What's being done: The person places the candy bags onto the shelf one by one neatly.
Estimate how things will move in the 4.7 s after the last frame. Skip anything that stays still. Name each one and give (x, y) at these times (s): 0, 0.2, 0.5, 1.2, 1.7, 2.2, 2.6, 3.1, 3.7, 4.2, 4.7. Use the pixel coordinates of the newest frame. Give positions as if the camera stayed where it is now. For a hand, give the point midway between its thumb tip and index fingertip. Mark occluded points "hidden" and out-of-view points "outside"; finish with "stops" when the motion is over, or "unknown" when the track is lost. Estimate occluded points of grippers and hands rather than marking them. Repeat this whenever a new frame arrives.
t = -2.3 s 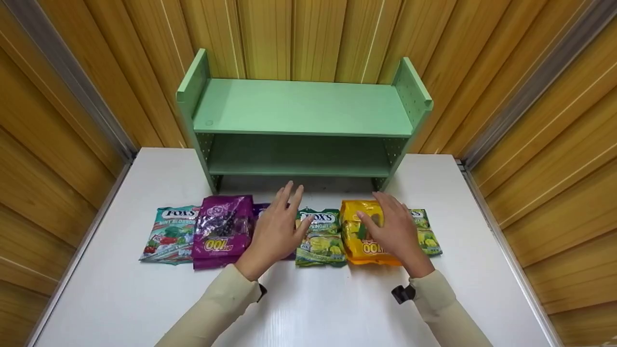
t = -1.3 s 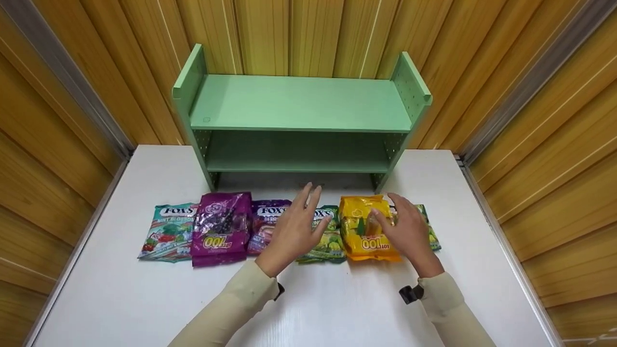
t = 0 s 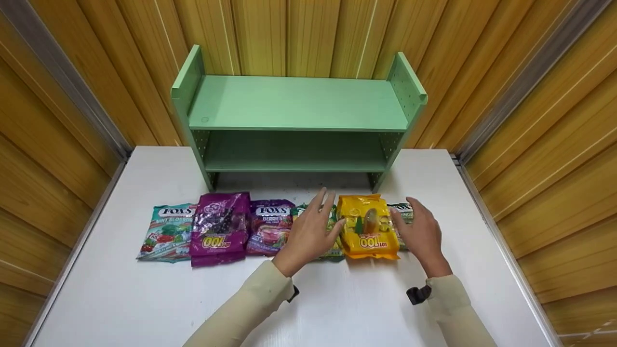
left hand: (345, 210) (346, 211) (347, 212) (352, 217) (355, 219) (357, 222) (355, 223) (352, 224) stops
right hand: (405, 207) (408, 208) (411, 210) (420, 216) (422, 222) (424, 223) (430, 223) stops

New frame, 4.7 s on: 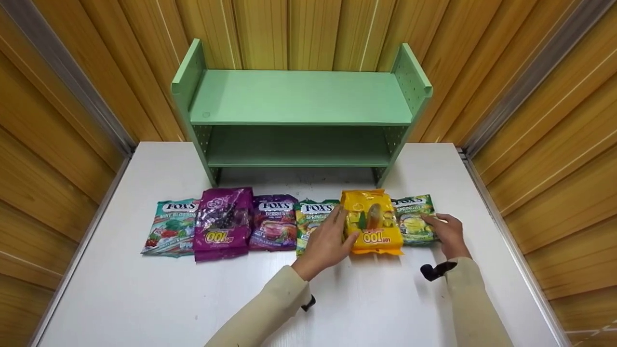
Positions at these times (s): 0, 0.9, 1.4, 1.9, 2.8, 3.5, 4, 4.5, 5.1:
green Fox's Spring Tea candy bag: (415, 220) (427, 214) (432, 210) (426, 205) (410, 204) (395, 203) (387, 200) (380, 196) (375, 190)
right hand: (434, 218) (451, 212) (457, 208) (451, 204) (434, 203) (420, 200) (414, 197) (408, 193) (404, 187)

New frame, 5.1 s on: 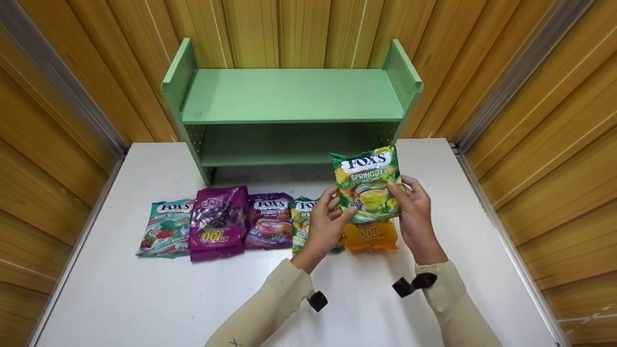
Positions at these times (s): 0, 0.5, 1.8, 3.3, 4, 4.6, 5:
green Fox's Spring Tea candy bag: (368, 185) (368, 180) (368, 157) (367, 129) (368, 122) (368, 118) (367, 115)
left hand: (353, 198) (351, 193) (347, 175) (347, 165) (354, 159) (351, 163) (346, 169)
right hand: (397, 182) (396, 184) (389, 178) (389, 147) (388, 139) (387, 131) (388, 125)

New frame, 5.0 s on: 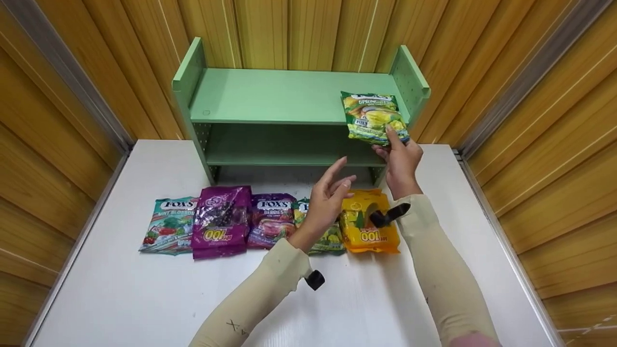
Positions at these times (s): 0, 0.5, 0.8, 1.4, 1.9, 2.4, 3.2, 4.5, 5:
green Fox's Spring Tea candy bag: (374, 119) (373, 112) (372, 109) (372, 108) (373, 106) stops
left hand: (352, 172) (337, 181) (328, 188) (312, 202) (304, 206) (280, 210) (252, 211) (209, 219) (196, 222)
right hand: (394, 129) (394, 122) (393, 122) (385, 125) (377, 125) (374, 128) (373, 127) (354, 148) (344, 169)

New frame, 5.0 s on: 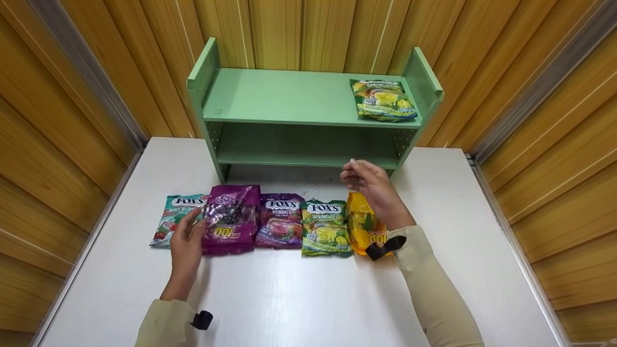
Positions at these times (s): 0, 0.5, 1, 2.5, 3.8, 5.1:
left hand: (205, 217) (198, 220) (193, 221) (193, 226) (194, 226) (183, 217)
right hand: (353, 168) (336, 190) (323, 202) (312, 225) (314, 231) (316, 232)

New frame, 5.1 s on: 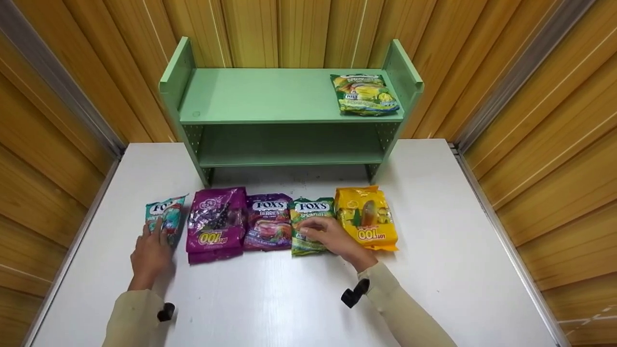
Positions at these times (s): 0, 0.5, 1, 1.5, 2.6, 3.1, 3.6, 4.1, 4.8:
teal Fox's Mint Blossom candy bag: (165, 223) (162, 215) (180, 209) (195, 208) (223, 209) (244, 212) (267, 214) (283, 214) (291, 211)
left hand: (167, 225) (161, 221) (178, 213) (192, 212) (222, 214) (242, 217) (263, 219) (279, 220) (290, 222)
right hand: (304, 231) (304, 233) (303, 234) (303, 235) (295, 235) (290, 234) (285, 226) (289, 218) (296, 210)

